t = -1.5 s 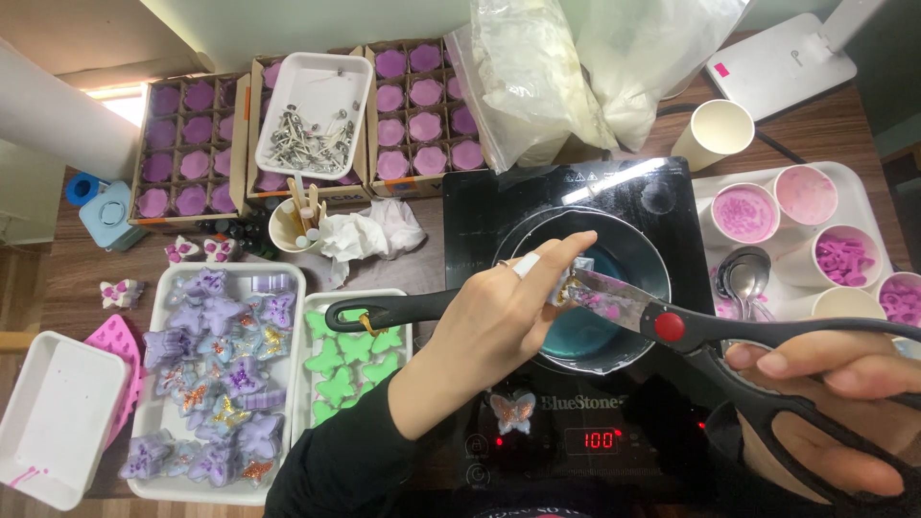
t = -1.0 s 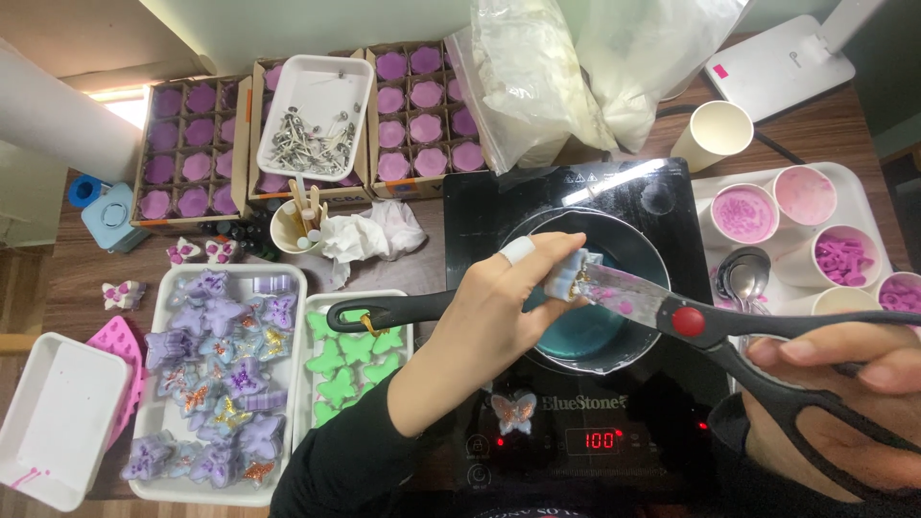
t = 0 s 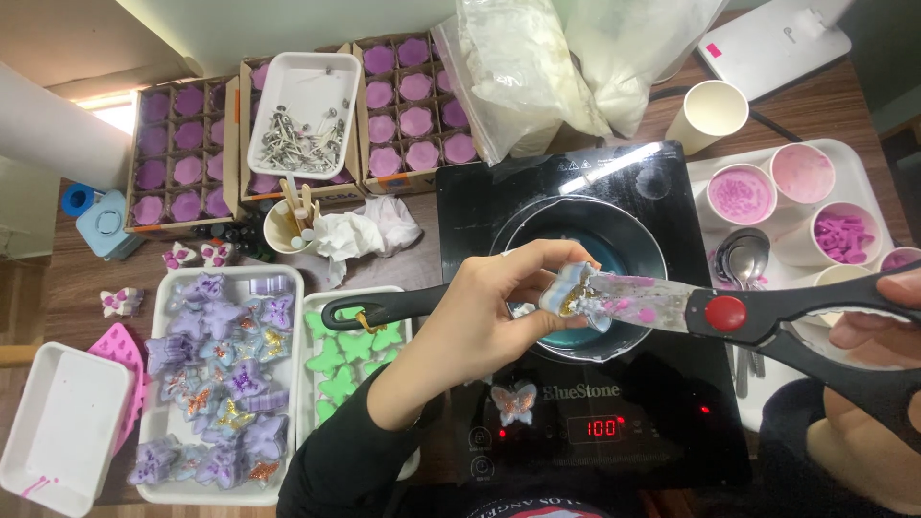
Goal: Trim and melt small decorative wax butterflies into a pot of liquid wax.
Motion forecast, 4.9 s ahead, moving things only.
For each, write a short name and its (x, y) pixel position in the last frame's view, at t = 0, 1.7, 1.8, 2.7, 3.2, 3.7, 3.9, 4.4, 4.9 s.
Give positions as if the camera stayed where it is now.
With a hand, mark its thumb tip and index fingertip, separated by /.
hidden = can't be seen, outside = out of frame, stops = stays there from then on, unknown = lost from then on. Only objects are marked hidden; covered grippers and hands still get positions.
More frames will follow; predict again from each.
black scissors with red pivot: (753, 318) (714, 324) (714, 321) (705, 299) (713, 302) (709, 304) (703, 303) (699, 300) (737, 310)
pale blue wax butterfly in clear casing: (573, 292) (567, 278) (567, 277) (566, 264) (564, 261) hidden hidden hidden (558, 256)
left hand: (569, 315)/(589, 260) (573, 302)/(576, 238) (573, 301)/(575, 240) (551, 284)/(565, 233) (549, 272)/(548, 257) (542, 267)/(548, 261) (540, 267)/(548, 262) (552, 267)/(557, 267) (545, 276)/(562, 225)
right hand: (814, 366)/(848, 313) (814, 352)/(869, 371) (881, 390)/(828, 358) (834, 321)/(802, 339) (840, 328)/(801, 340) (834, 335)/(800, 346) (830, 330)/(794, 341) (825, 322)/(787, 338) (869, 337)/(837, 344)

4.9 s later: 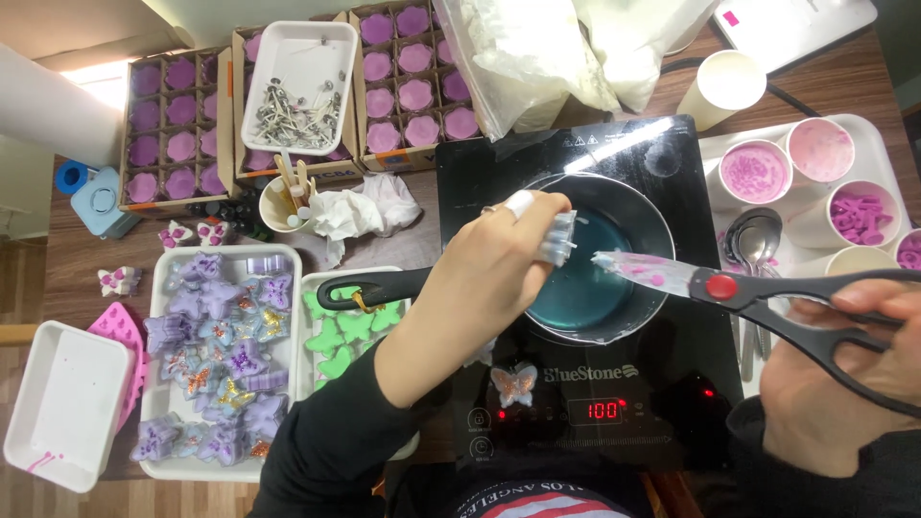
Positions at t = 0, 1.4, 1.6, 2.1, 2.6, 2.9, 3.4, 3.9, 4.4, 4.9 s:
black scissors with red pivot: (744, 292) (753, 287) (750, 286) (732, 287) (713, 299) (718, 304) (716, 301) (737, 276) (738, 256) (732, 258)
pale blue wax butterfly in clear casing: (558, 237) (572, 257) (575, 251) (579, 250) (582, 239) (585, 239) (578, 235) (571, 233) (568, 237) (562, 246)
left hand: (545, 258)/(563, 205) (570, 280)/(589, 218) (569, 275)/(582, 217) (553, 272)/(580, 213) (549, 262)/(579, 198) (553, 258)/(582, 197) (567, 253)/(576, 195) (576, 256)/(571, 196) (581, 261)/(566, 206) (539, 239)/(546, 218)
right hand: (883, 319)/(848, 326) (842, 295)/(824, 299) (830, 291)/(823, 295) (841, 304)/(863, 279) (806, 320)/(850, 319) (850, 337)/(841, 326) (911, 328)/(852, 326) (893, 285)/(850, 305) (868, 257)/(831, 286) (866, 258)/(817, 292)

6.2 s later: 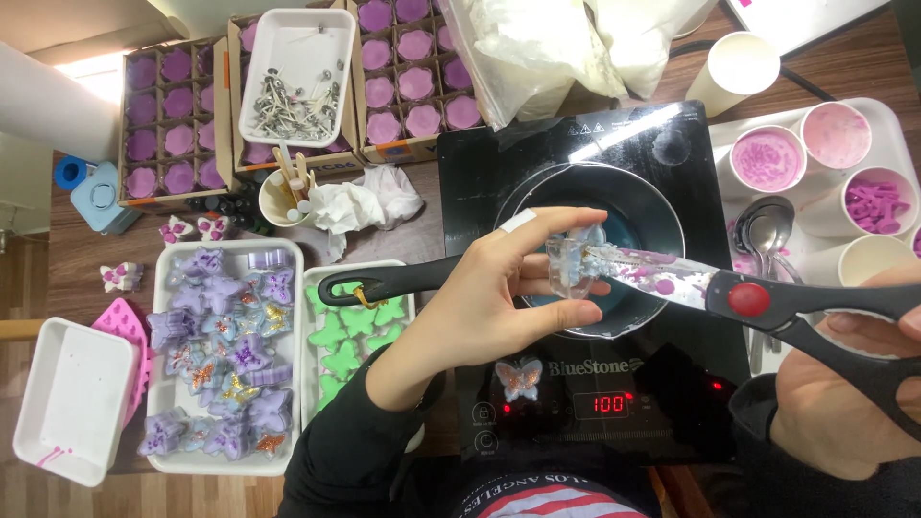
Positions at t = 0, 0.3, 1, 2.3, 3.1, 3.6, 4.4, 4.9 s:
black scissors with red pivot: (774, 305) (768, 298) (751, 278) (750, 280) (764, 271) (775, 266) (736, 270) (750, 272)
pale blue wax butterfly in clear casing: (576, 262) (584, 259) (565, 245) (578, 271) (580, 260) (573, 255) (570, 253) (583, 260)
left hand: (594, 318)/(606, 217) (582, 292)/(601, 216) (576, 284)/(572, 205) (592, 301)/(605, 238) (595, 304)/(596, 221) (587, 292)/(575, 231) (578, 274)/(582, 227) (581, 275)/(597, 230)

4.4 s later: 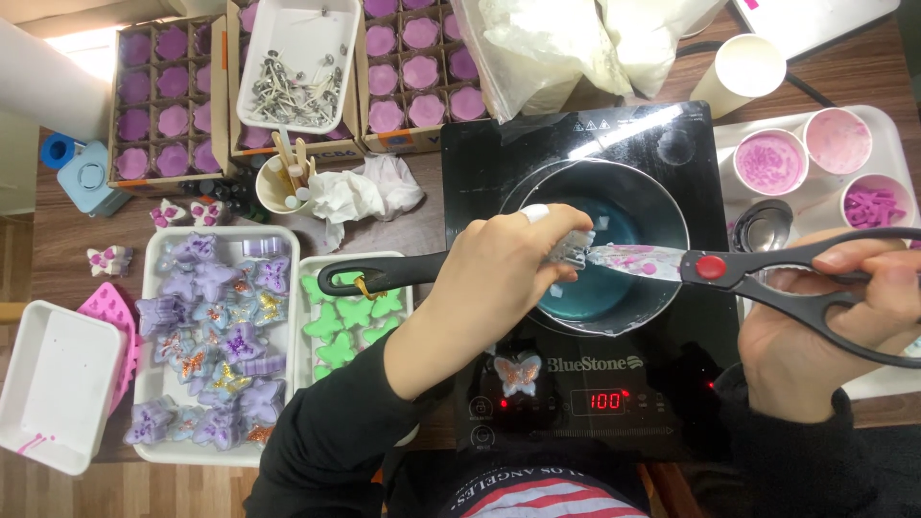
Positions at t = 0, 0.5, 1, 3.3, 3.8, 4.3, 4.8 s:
black scissors with red pivot: (734, 270) (747, 273) (734, 271) (766, 301) (749, 294) (745, 285) (725, 308)
left hand: (578, 270)/(585, 223) (582, 271)/(601, 226) (580, 261)/(593, 220) (586, 283)/(575, 229) (584, 276)/(583, 202) (576, 281)/(587, 210) (572, 278)/(590, 214)
right hand: (886, 281)/(838, 299) (910, 290)/(855, 306) (898, 286)/(842, 302) outside/(882, 325) (913, 376)/(860, 303) (884, 337)/(821, 305) (856, 338)/(855, 318)

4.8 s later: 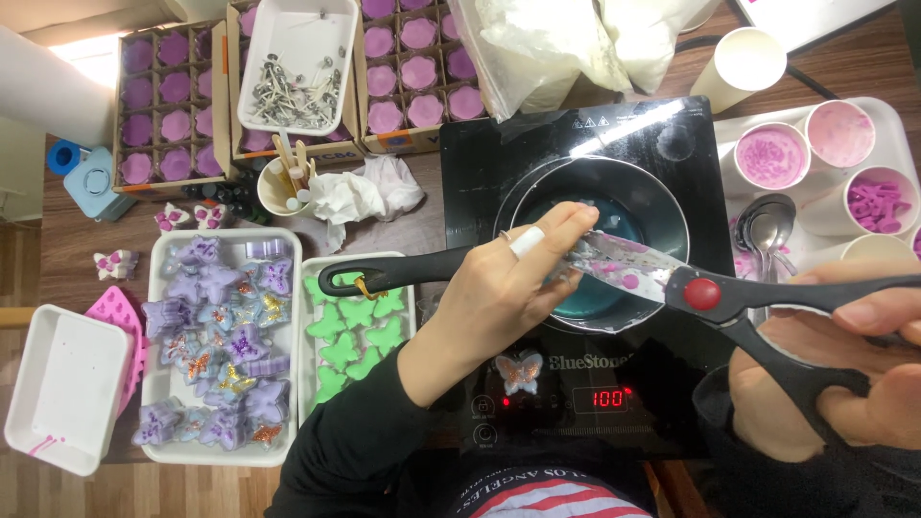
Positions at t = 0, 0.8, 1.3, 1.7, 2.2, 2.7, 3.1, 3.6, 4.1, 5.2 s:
black scissors with red pivot: (727, 302) (714, 322) (727, 281) (719, 259) (767, 279) (753, 276) (730, 246) (723, 244) (735, 249) (715, 301)
pale blue wax butterfly in clear casing: (573, 255) (582, 259) (581, 235) (591, 228) (568, 225) (577, 246) (578, 248) (587, 247) hidden (571, 244)
left hand: (572, 273)/(589, 208) (584, 276)/(594, 205) (573, 264)/(585, 191) (552, 236)/(582, 184) (555, 242)/(582, 172) (567, 253)/(605, 196) (572, 274)/(604, 193) (565, 236)/(592, 202) (562, 212)/(570, 204) (583, 277)/(600, 204)
right hand: (859, 329)/(857, 310) (910, 406)/(843, 401) (895, 316)/(829, 323) (851, 270)/(826, 286) (920, 341)/(880, 322) outside/(846, 312) (884, 259)/(840, 269) (870, 245)/(823, 265) (895, 264)/(871, 261) (849, 337)/(896, 362)

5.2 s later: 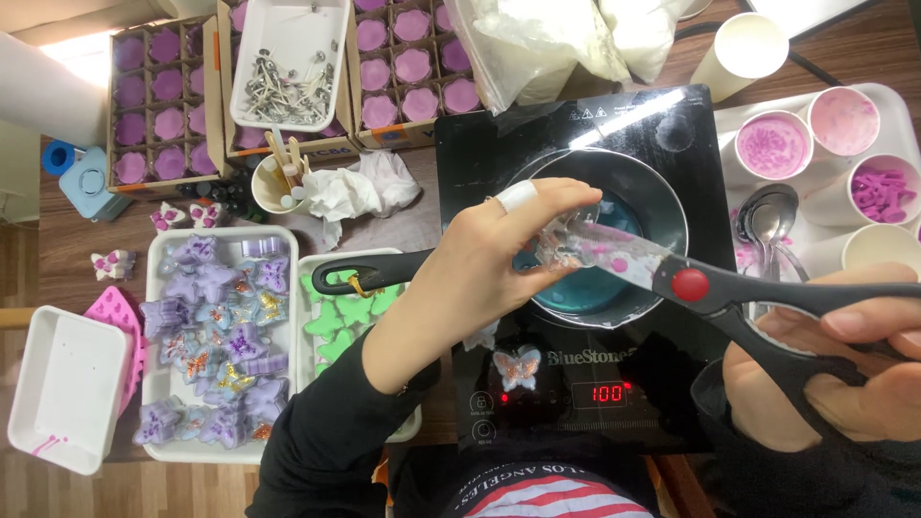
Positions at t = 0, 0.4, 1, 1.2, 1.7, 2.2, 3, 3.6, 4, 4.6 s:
black scissors with red pivot: (715, 294) (715, 310) (696, 326) (687, 321) (694, 253) (696, 231) (697, 216) (719, 218) (783, 236) (737, 267)
pale blue wax butterfly in clear casing: (567, 237) (571, 240) (568, 245) (568, 245) (588, 234) (581, 231) (590, 225) (587, 226) (565, 216) (575, 231)
left hand: (580, 271)/(596, 196) (582, 276)/(602, 196) (564, 271)/(608, 202) (553, 271)/(605, 205) (552, 245)/(586, 189) (561, 261)/(570, 200) (561, 250)/(569, 216) (567, 254)/(578, 206) (574, 249)/(558, 193) (575, 263)/(598, 189)
right hand: (853, 329)/(901, 354) (850, 354)/(906, 389) (811, 405)/(827, 390) (815, 368)/(825, 360) (743, 293)/(789, 289) (752, 209)/(791, 205) (777, 220)/(805, 217) (836, 229)/(856, 223) outside/(870, 286) (847, 277)/(883, 287)

